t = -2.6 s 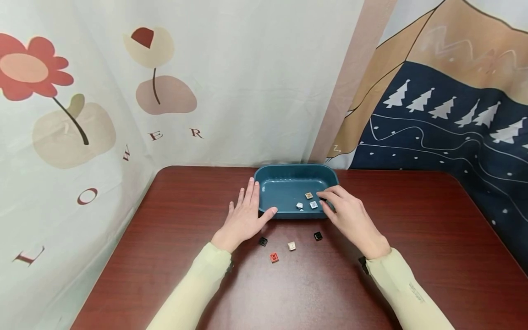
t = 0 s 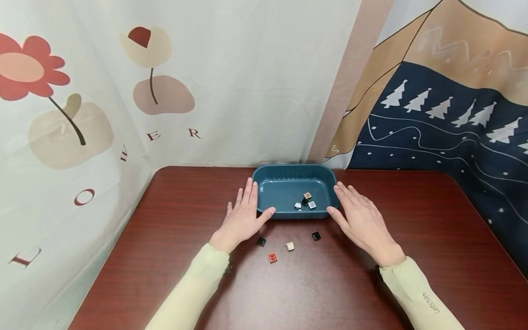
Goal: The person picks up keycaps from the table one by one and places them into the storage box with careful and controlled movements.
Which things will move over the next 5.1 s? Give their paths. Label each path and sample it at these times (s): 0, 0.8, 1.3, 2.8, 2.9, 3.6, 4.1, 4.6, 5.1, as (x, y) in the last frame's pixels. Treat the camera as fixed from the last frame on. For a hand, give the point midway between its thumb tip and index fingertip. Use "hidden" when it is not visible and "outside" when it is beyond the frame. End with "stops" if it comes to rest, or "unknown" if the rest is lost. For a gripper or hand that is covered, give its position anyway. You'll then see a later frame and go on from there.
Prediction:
left hand: (257, 196) (257, 195) (249, 188) (248, 229) (248, 229) (248, 230) (244, 229) (249, 226) (256, 210)

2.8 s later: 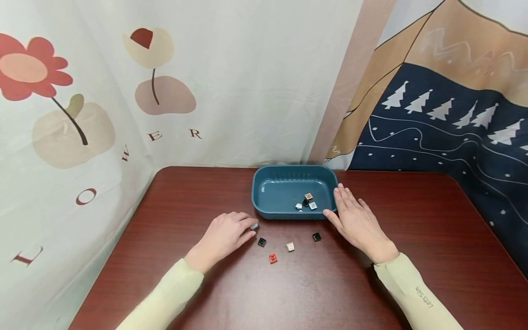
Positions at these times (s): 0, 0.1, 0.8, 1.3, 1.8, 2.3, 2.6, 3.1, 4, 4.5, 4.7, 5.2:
gray keycap: (255, 225) (255, 226) (254, 228) (252, 229) hidden hidden hidden hidden (284, 202) stops
left hand: (248, 229) (249, 229) (248, 230) (245, 229) (249, 226) (257, 210) (263, 200) (271, 195) (278, 197) (274, 194) (271, 198) (270, 210)

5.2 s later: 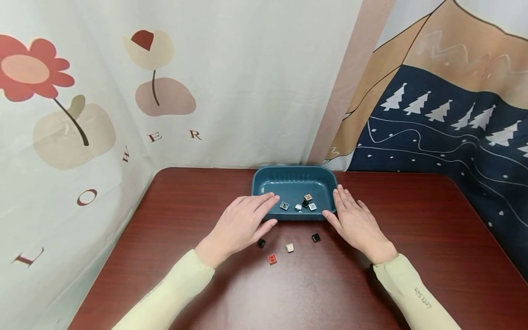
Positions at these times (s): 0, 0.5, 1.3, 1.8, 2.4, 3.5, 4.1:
left hand: (269, 210) (269, 228) (261, 243) (260, 247) (252, 246) (247, 238) (254, 225)

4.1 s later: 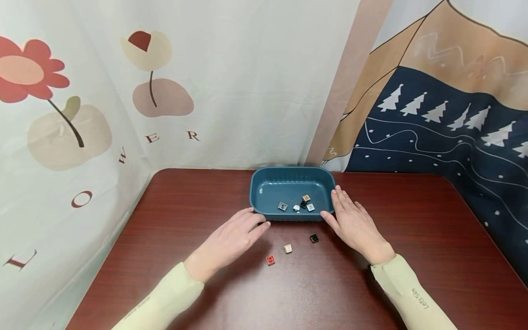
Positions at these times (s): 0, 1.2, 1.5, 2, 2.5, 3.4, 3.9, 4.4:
left hand: (252, 226) (260, 196) (262, 196) (264, 197) (264, 196) (265, 205) (269, 225) (274, 246)

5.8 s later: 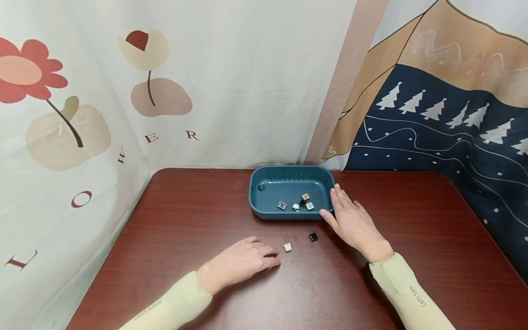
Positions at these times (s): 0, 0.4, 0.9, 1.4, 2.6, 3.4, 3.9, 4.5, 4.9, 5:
left hand: (264, 263) (261, 262) (259, 259) (259, 248) (262, 211) (267, 195) (266, 197) (266, 196) (270, 193) (273, 193)

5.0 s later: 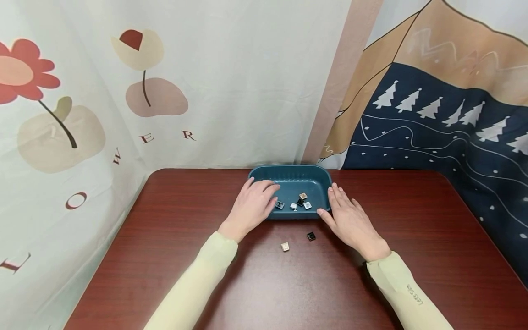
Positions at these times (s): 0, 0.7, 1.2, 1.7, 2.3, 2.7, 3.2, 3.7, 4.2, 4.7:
cream keycap: (285, 247) (285, 247) (285, 247) hidden hidden hidden hidden (281, 205) (279, 191) (278, 190)
left hand: (270, 193) (283, 221) (290, 243) (289, 252) (275, 252) (273, 248) (278, 231) (276, 204) (275, 191) (273, 190)

